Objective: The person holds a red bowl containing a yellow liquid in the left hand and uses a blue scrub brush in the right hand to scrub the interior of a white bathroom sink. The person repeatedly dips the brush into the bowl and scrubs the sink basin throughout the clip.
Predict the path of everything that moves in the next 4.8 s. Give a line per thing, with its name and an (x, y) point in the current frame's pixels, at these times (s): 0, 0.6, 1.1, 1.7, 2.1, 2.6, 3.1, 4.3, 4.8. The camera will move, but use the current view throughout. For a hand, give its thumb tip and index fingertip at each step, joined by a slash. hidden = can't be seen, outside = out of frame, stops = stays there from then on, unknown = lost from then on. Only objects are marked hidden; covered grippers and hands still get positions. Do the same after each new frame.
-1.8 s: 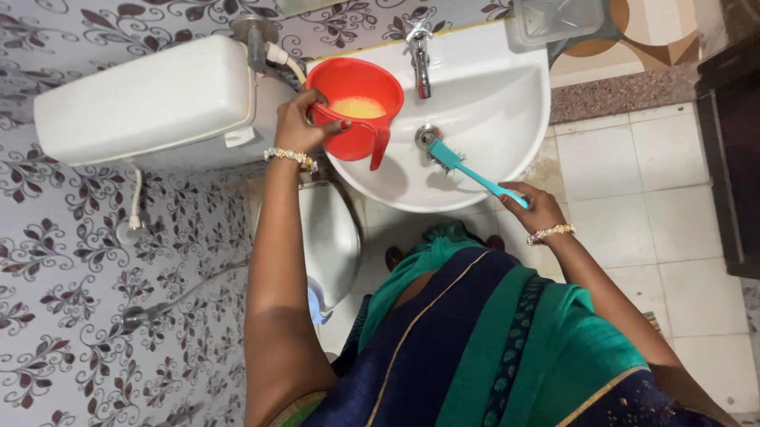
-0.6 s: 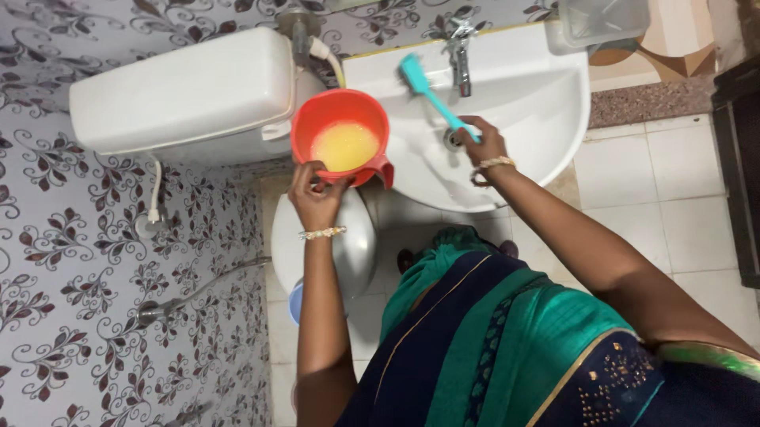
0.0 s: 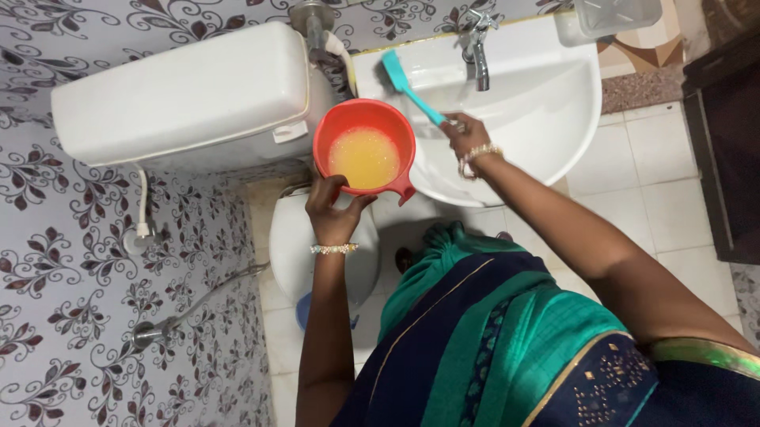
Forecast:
red plastic mug with handle: (365, 147) (355, 150) (358, 144) (405, 125) (565, 68) (617, 37) (592, 49) (529, 98) (565, 60)
turquoise scrub brush: (419, 102) (450, 94) (439, 109) (558, 136) (632, 81) (665, 74) (640, 46) (594, 42) (623, 69)
left hand: (375, 195)/(346, 181) (366, 202)/(337, 186) (366, 194)/(339, 175) (408, 170)/(383, 154) (560, 98)/(533, 71) (613, 45)/(576, 43) (589, 65)/(560, 56) (520, 130)/(494, 110) (566, 34)/(525, 44)
right hand: (458, 126)/(458, 119) (455, 113)/(453, 109) (466, 132)/(469, 125) (571, 166)/(573, 157) (650, 111)/(650, 101) (690, 103)/(685, 90) (670, 79)/(666, 65) (612, 74)/(618, 63) (651, 93)/(651, 88)

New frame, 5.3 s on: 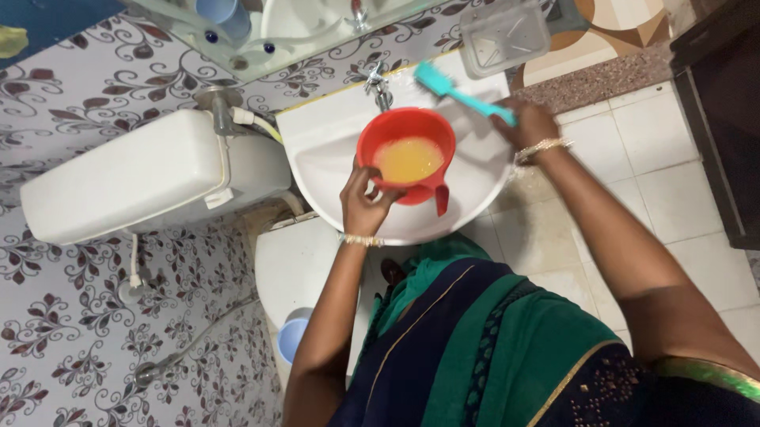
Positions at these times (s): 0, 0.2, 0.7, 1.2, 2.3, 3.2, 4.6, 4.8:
red plastic mug with handle: (406, 152) (383, 180) (369, 190) (355, 186) (332, 191) (318, 184) (325, 185) (326, 187)
turquoise scrub brush: (468, 100) (449, 111) (473, 100) (496, 122) (478, 123) (416, 138) (432, 172) (449, 172)
left hand: (403, 190)/(383, 177) (383, 217)/(362, 206) (362, 227)/(345, 215) (356, 226)/(336, 212) (335, 230)/(315, 221) (324, 224)/(304, 216) (335, 226)/(308, 216) (336, 227)/(309, 215)
right hand: (491, 122)/(495, 111) (487, 126)/(492, 115) (490, 131)/(499, 121) (498, 143)/(509, 133) (491, 150)/(500, 137) (455, 140)/(457, 131) (449, 177)/(460, 170) (455, 186)/(467, 179)

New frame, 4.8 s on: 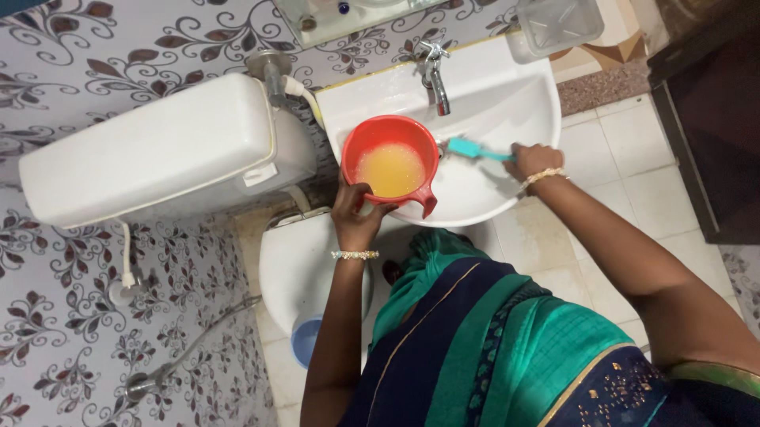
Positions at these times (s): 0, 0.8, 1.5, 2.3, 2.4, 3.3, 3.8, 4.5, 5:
red plastic mug with handle: (389, 160) (400, 152) (409, 170) (395, 155) (397, 157) (358, 172) (383, 166) (394, 156) (409, 160)
turquoise scrub brush: (489, 154) (467, 182) (489, 164) (468, 171) (485, 162) (436, 180) (462, 165) (453, 173) (446, 180)
left hand: (398, 203)/(371, 190) (410, 189)/(386, 183) (415, 206)/(396, 200) (404, 197)/(386, 190) (406, 196)/(385, 190) (375, 214)/(355, 213) (387, 207)/(369, 192) (400, 195)/(400, 172) (412, 201)/(413, 179)
right hand: (496, 168)/(507, 162) (495, 180)/(500, 173) (492, 177)/(499, 171) (490, 186)/(491, 176) (489, 181)/(492, 173) (453, 186)/(460, 177) (477, 177)/(484, 169) (479, 183)/(485, 175) (480, 184)/(485, 174)

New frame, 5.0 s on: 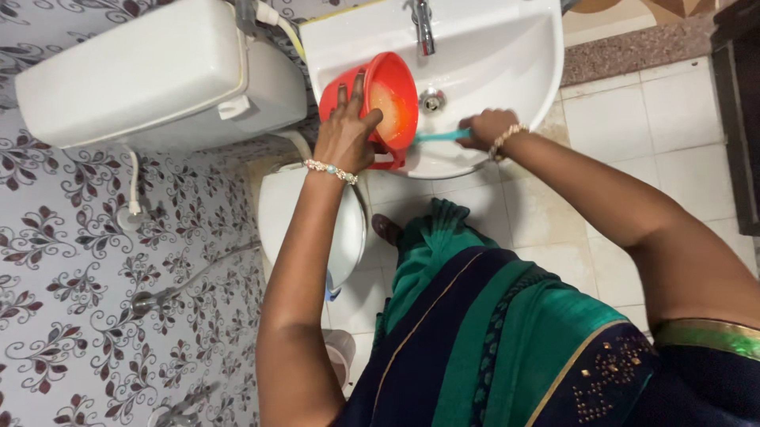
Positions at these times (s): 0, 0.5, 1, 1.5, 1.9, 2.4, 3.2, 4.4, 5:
red plastic mug with handle: (372, 103) (387, 95) (347, 95) (350, 97) (348, 93) (348, 93) (353, 96) (358, 104) (356, 103)
turquoise scrub brush: (427, 138) (438, 144) (433, 129) (421, 130) (444, 122) (411, 117) (435, 137) (445, 106) (491, 104)
left hand: (374, 148)/(375, 124) (386, 146)/(365, 121) (354, 143)/(328, 127) (355, 144)/(332, 127) (357, 143)/(329, 127) (353, 142)/(328, 125) (357, 143)/(333, 125) (358, 150)/(336, 135) (363, 153)/(336, 138)
right hand: (462, 144)/(469, 135) (477, 145)/(483, 136) (447, 138)/(462, 135) (442, 136)/(453, 133) (459, 145)/(470, 143) (421, 132)/(429, 114) (457, 146)/(465, 144) (474, 124)/(477, 118) (500, 129)/(505, 126)

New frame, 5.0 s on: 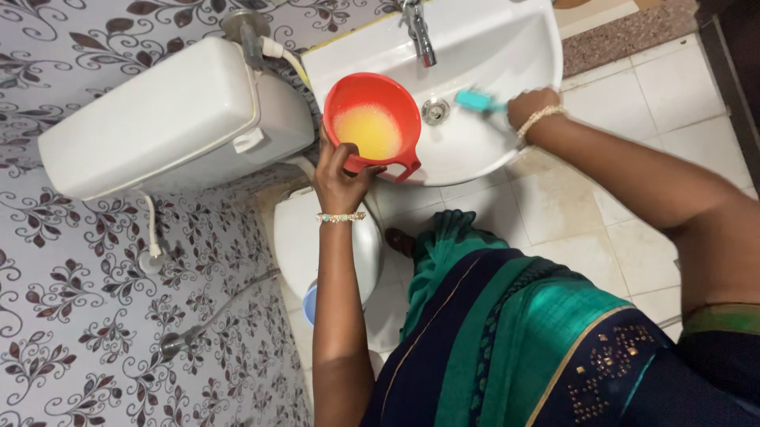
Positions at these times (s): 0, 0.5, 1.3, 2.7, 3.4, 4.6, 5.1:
red plastic mug with handle: (370, 120) (366, 126) (366, 136) (369, 127) (367, 120) (359, 124) (364, 131)
turquoise scrub brush: (494, 106) (507, 99) (512, 84) (492, 95) (456, 154) (414, 148) (416, 152)
left hand: (381, 166)/(355, 155) (371, 169)/(351, 159) (374, 179)/(352, 171) (373, 171)/(353, 160) (374, 164)/(349, 150) (365, 167)/(343, 155) (368, 170)/(347, 158)
right hand: (506, 128)/(510, 125) (529, 127)/(531, 113) (530, 105)/(537, 101) (510, 125)/(509, 111) (485, 154)/(493, 147) (445, 157)/(449, 149) (423, 154)/(427, 144)

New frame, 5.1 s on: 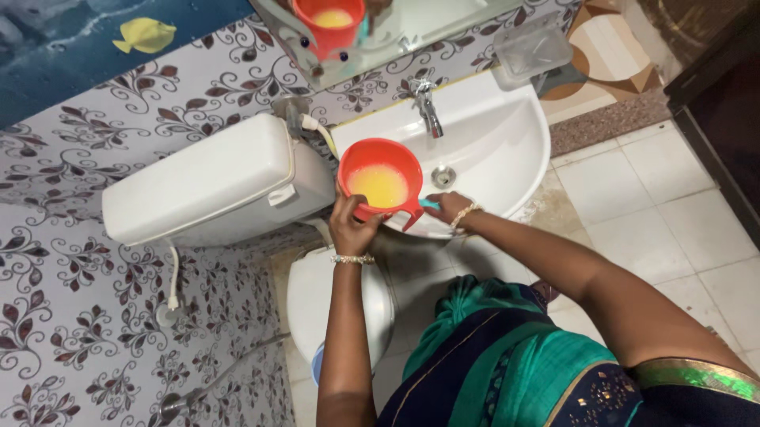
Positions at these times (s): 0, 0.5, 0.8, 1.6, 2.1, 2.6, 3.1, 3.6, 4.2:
red plastic mug with handle: (379, 177) (380, 175) (378, 172) (377, 166) (377, 165) (373, 168) (375, 167) (368, 163) (361, 161)
turquoise scrub brush: (423, 203) (423, 195) (491, 158) (468, 190) (465, 209) (527, 144) (517, 175) (460, 200) (443, 174)
left hand: (380, 211)/(362, 200) (383, 212)/(365, 201) (380, 208)/(362, 198) (378, 203)/(360, 192) (381, 203)/(363, 190) (383, 205)/(361, 193) (388, 205)/(361, 193) (377, 201)/(356, 191) (370, 200)/(349, 191)
right hand: (429, 204)/(433, 196) (425, 202)/(428, 197) (520, 170)/(517, 160) (496, 195)/(505, 192) (499, 214)/(506, 208) (555, 167)/(562, 160) (548, 176)/(548, 176) (484, 209)/(491, 209) (451, 192)/(457, 190)

